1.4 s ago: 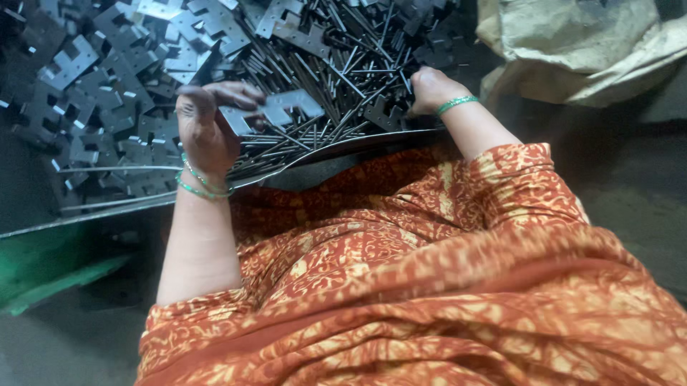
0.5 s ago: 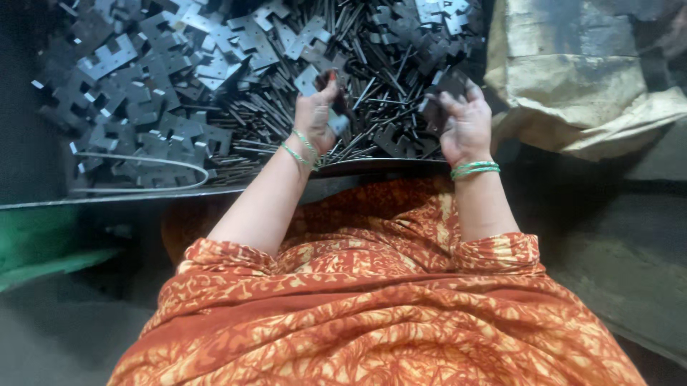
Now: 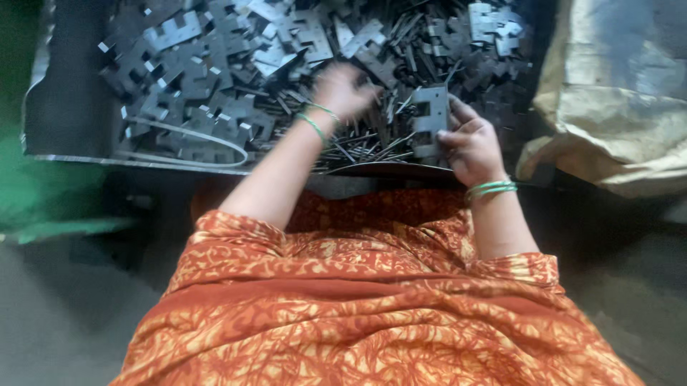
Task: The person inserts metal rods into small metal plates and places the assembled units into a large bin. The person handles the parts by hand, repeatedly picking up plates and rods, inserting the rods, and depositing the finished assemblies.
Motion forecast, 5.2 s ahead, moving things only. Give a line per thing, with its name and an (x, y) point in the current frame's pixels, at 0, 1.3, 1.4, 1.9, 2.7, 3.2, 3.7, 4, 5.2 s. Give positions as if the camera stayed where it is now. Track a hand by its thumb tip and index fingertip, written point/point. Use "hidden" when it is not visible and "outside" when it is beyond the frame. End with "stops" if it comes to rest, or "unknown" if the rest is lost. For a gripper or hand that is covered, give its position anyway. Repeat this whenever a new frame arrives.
notched steel hinge plate: (430, 123) (666, 48) (666, 48) (666, 48) (666, 48) hidden hidden hidden hidden
dark notched hinge plate: (436, 125) (684, 47) (684, 47) (684, 47) (684, 47) hidden hidden hidden hidden
notched steel hinge plate: hidden (262, 28) (252, 35) (336, 86) (394, 110) outside (686, 65) stops
dark notched hinge plate: hidden (395, 67) (396, 76) (451, 124) (412, 111) outside outside stops
notched steel hinge plate: hidden (324, 133) (324, 133) (324, 133) (324, 133) (360, 131) (353, 103) (305, 31) (364, 107)
notched steel hinge plate: hidden (375, 33) (375, 33) (375, 33) (375, 33) (375, 33) (375, 33) (374, 31) (368, 114)
left hand: (375, 92)/(360, 80) (260, 66)/(248, 46) (279, 75)/(273, 42) (334, 92)/(340, 91) (399, 105)/(414, 106) (352, 153)/(371, 116) (340, 114)/(337, 106) (293, 78)/(287, 44) (360, 83)/(371, 95)
right hand: (442, 130)/(443, 91) (400, 79)/(396, 59) (409, 91)/(408, 75) (455, 125)/(468, 103) (418, 125)/(429, 84) outside (508, 25)/(494, 9) (381, 51)/(358, 28) (373, 124)/(360, 93)

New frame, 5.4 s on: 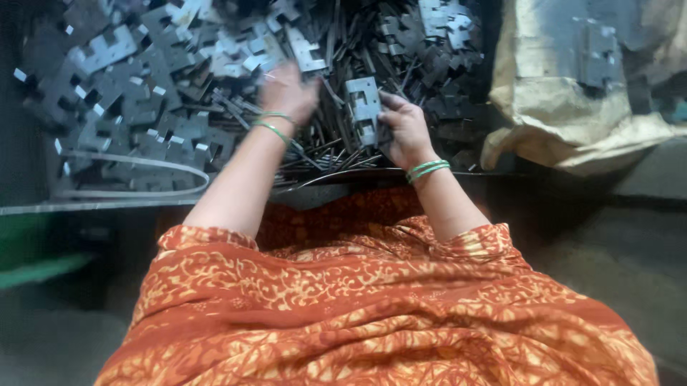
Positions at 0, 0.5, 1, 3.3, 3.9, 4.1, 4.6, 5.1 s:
notched steel hinge plate: hidden (279, 79) (274, 145) hidden hidden hidden hidden hidden
notched steel hinge plate: hidden hidden hidden (274, 85) (264, 151) (269, 148) hidden hidden
bunch of steel hinge plates: hidden hidden hidden hidden (449, 59) (447, 49) (438, 45) (352, 126)
left hand: (313, 87)/(293, 80) (285, 107)/(286, 91) (257, 126)/(254, 123) (285, 96)/(279, 80) (256, 152)/(271, 133) (262, 156)/(270, 138) (279, 150)/(278, 137) (229, 140)/(227, 135)

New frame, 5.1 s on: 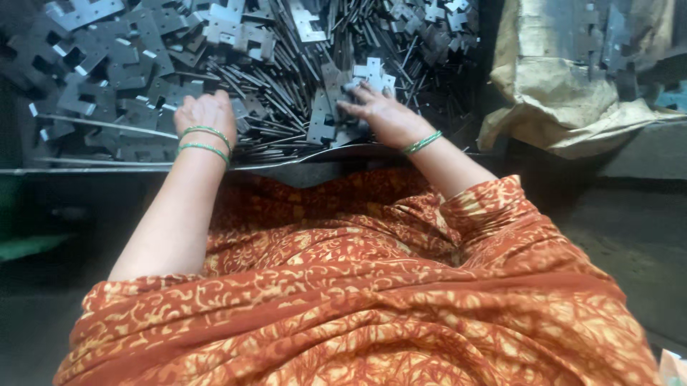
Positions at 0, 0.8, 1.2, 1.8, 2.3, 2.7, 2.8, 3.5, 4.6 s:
notched steel hinge plate: hidden (268, 120) (276, 129) (210, 84) (314, 128) (534, 52) hidden hidden hidden
bunch of steel hinge plates: (352, 96) (334, 99) stops
dark notched hinge plate: hidden (378, 103) (394, 108) (383, 98) (320, 130) (540, 55) hidden hidden hidden
notched steel hinge plate: hidden hidden hidden hidden hidden hidden hidden (173, 51) (322, 64)
notched steel hinge plate: hidden hidden hidden hidden hidden hidden hidden (352, 91) (333, 68)
left hand: (221, 109)/(219, 104) (259, 127)/(262, 119) (258, 130)/(260, 129) (214, 61)/(227, 55) (297, 92)/(333, 104) (247, 138)/(226, 107) (239, 139)/(226, 106) (174, 47)/(155, 15) (319, 88)/(306, 80)
right hand: (383, 115)/(335, 100) (390, 104)/(393, 79) (415, 81)/(414, 74) (387, 103)/(388, 88) (331, 144)/(311, 114) (543, 42)/(543, 28) unknown

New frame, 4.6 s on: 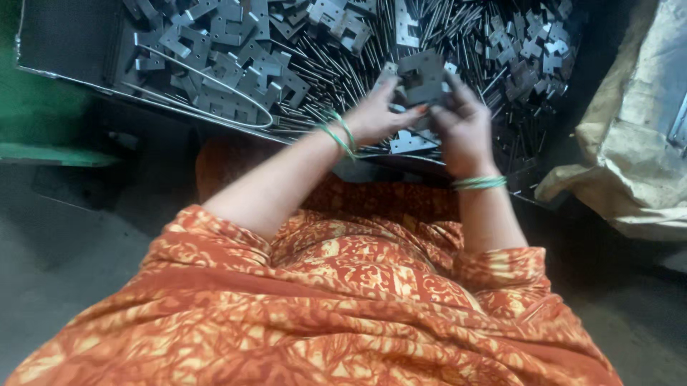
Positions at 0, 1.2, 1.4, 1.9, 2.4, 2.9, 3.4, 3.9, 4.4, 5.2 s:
notched steel hinge plate: hidden (350, 73) (354, 73) (328, 52) (380, 104) (376, 116) (433, 79) outside (685, 120) (685, 120)
notched steel hinge plate: hidden (445, 75) (458, 99) (466, 90) (400, 120) (400, 111) (442, 82) outside outside outside
thin steel rod: hidden hidden hidden hidden hidden (390, 137) (440, 85) hidden hidden hidden
notched steel hinge plate: hidden hidden hidden hidden hidden hidden hidden (296, 97) (320, 90) (352, 97)
left hand: (410, 99)/(395, 87) (334, 78)/(337, 70) (337, 70)/(339, 70) (337, 28)/(345, 34) (387, 100)/(399, 95) (380, 94)/(405, 95) (393, 116)/(402, 84) (292, 119)/(282, 68) (335, 124)/(334, 104) (343, 97)/(348, 94)
right hand: (434, 113)/(443, 68) (434, 100)/(435, 87) (461, 95)/(459, 81) (487, 86)/(490, 81) (400, 75)/(399, 75) (431, 133)/(414, 131) (436, 115)/(445, 78) (671, 142)/outside (411, 121)/(403, 77) (486, 136)/(492, 127)

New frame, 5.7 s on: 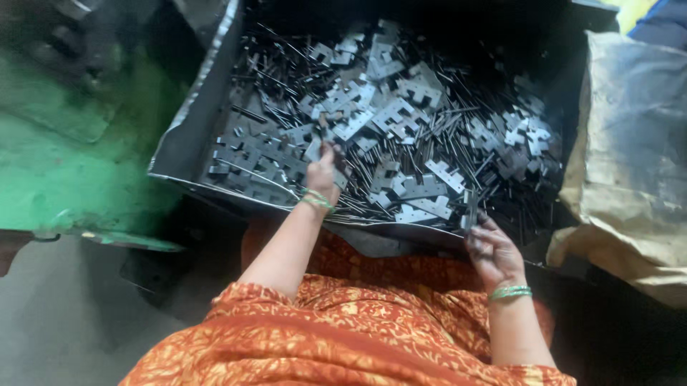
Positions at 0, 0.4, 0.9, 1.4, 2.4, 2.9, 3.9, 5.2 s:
notched steel hinge plate: (325, 137) (291, 164) (285, 163) (298, 164) (306, 154) (318, 167) (396, 207) (673, 175)
notched steel hinge plate: (470, 212) (431, 220) (412, 249) (412, 247) (477, 219) (464, 226) (405, 209) outside
left hand: (342, 158)/(341, 152) (290, 166)/(295, 157) (281, 158)/(280, 158) (290, 167)/(295, 160) (301, 162)/(303, 145) (314, 174)/(317, 160) (385, 195)/(408, 202) (321, 180)/(323, 169)
right hand: (476, 229)/(475, 210) (437, 232)/(434, 210) (429, 257)/(425, 238) (432, 252)/(426, 236) (485, 239)/(483, 227) (465, 240)/(473, 227) (406, 237)/(393, 208) (398, 211)/(387, 208)

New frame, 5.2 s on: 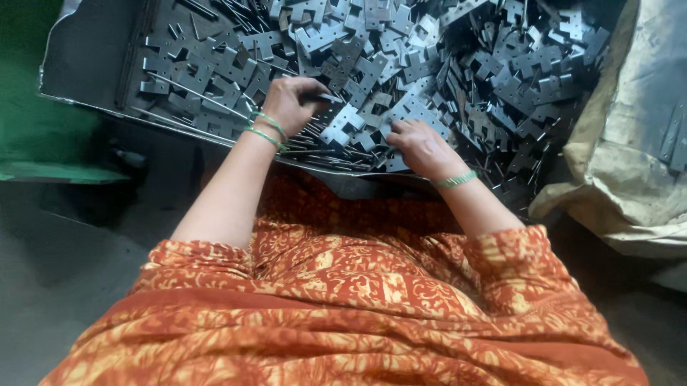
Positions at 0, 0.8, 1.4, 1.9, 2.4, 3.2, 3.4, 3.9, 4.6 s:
notched steel hinge plate: (320, 98) (340, 89) (377, 119) (625, 100) hidden hidden hidden hidden hidden
dark notched hinge plate: (391, 131) (437, 139) (419, 92) (628, 106) hidden hidden hidden hidden hidden
notched steel hinge plate: hidden hidden hidden hidden (303, 60) (313, 94) (317, 100) (361, 81) (495, 117)
dark notched hinge plate: hidden hidden hidden hidden hidden (453, 110) (459, 113) (453, 59) (500, 123)
left hand: (316, 96)/(320, 81) (330, 95)/(330, 97) (364, 82)/(387, 81) (286, 114)/(300, 90) (309, 62)/(310, 43) (309, 91)/(314, 90) (310, 102)/(314, 97) (367, 73)/(375, 67) (324, 77)/(293, 74)
right hand: (403, 145)/(392, 140) (433, 140)/(437, 127) (429, 113)/(432, 78) (618, 117)/(629, 100) unknown

